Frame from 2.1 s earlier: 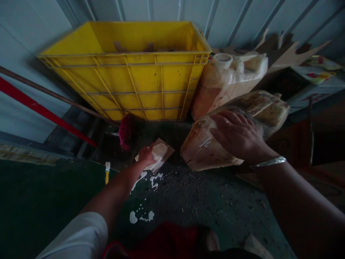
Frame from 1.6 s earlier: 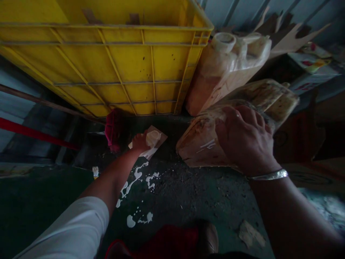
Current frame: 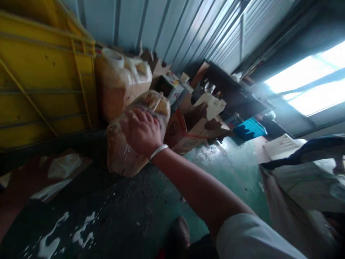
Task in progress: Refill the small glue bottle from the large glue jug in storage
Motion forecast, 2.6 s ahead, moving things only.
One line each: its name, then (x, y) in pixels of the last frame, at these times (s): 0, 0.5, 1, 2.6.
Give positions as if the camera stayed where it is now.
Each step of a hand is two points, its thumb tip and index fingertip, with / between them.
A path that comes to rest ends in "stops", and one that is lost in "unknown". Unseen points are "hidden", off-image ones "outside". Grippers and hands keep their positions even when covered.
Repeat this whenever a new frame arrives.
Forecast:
open brown cardboard box: (191, 129) (191, 129) (194, 138) (200, 150)
right hand: (124, 119)/(128, 109) (198, 108)/(201, 98) (214, 162)/(213, 163) (205, 186)/(201, 186)

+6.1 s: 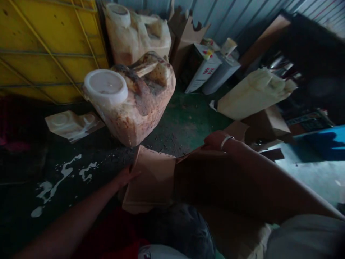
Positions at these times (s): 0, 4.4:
open brown cardboard box: (216, 183) (154, 160)
torn flat cardboard sheet: (151, 180) (61, 192)
left hand: (142, 174)/(140, 169) (5, 216)/outside
right hand: (206, 149)/(211, 145) (84, 154)/(90, 151)

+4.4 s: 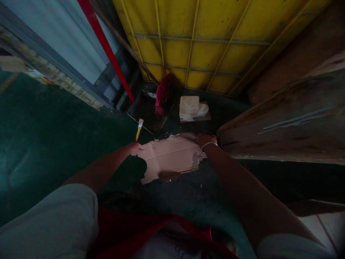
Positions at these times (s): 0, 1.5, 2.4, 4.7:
yellow-handled paintbrush: (139, 129) (139, 129) (139, 129) (185, 143)
torn flat cardboard sheet: (170, 158) (168, 153) (170, 152) (164, 154)
left hand: (144, 151)/(140, 151) (158, 169)/(160, 150) (166, 164)/(174, 146) (178, 150)/(178, 151)
right hand: (196, 141)/(200, 140) (166, 170)/(168, 161) (174, 168)/(176, 151) (179, 143)/(177, 145)

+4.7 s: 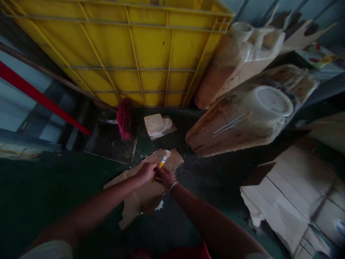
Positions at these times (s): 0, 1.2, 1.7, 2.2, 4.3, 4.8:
small white glue bottle with cardboard scrap base: (157, 125) (161, 126) (162, 125) (159, 127) (155, 168) (155, 171)
yellow-handled paintbrush: (162, 163) hidden (155, 201) (173, 186) (178, 171) (181, 166)
left hand: (158, 174)/(158, 174) (156, 133)/(153, 113) (158, 132)/(158, 114) (155, 131)/(152, 115) (152, 182)/(143, 157) (150, 187)/(140, 161)

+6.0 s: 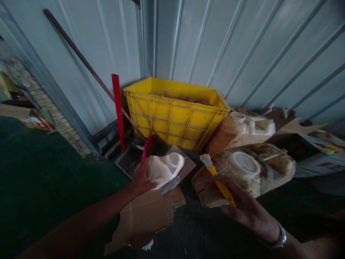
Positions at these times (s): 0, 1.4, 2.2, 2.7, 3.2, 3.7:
small white glue bottle with cardboard scrap base: (164, 168) (150, 183) (151, 201) (149, 203) (148, 205) (146, 204)
yellow-handled paintbrush: (216, 178) (185, 176) (173, 198) (172, 202) (168, 204) (171, 200)
left hand: (159, 182)/(151, 157) (145, 201)/(138, 171) (143, 219)/(142, 195) (140, 224)/(140, 198) (138, 224)/(138, 199) (138, 221)/(139, 197)
right hand: (220, 205)/(213, 179) (180, 180)/(181, 176) (170, 204)/(171, 203) (168, 207)/(169, 207) (165, 210)/(166, 209) (167, 205)/(170, 204)

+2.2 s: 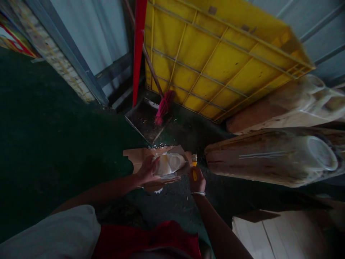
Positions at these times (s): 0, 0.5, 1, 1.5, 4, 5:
yellow-handled paintbrush: (195, 167) (192, 169) (189, 171) (193, 168) (155, 146) (187, 167)
right hand: (191, 171)/(190, 169) (188, 173)/(187, 172) (185, 175)/(185, 174) (189, 172)/(190, 171) (155, 147)/(157, 148) (188, 171)/(187, 168)

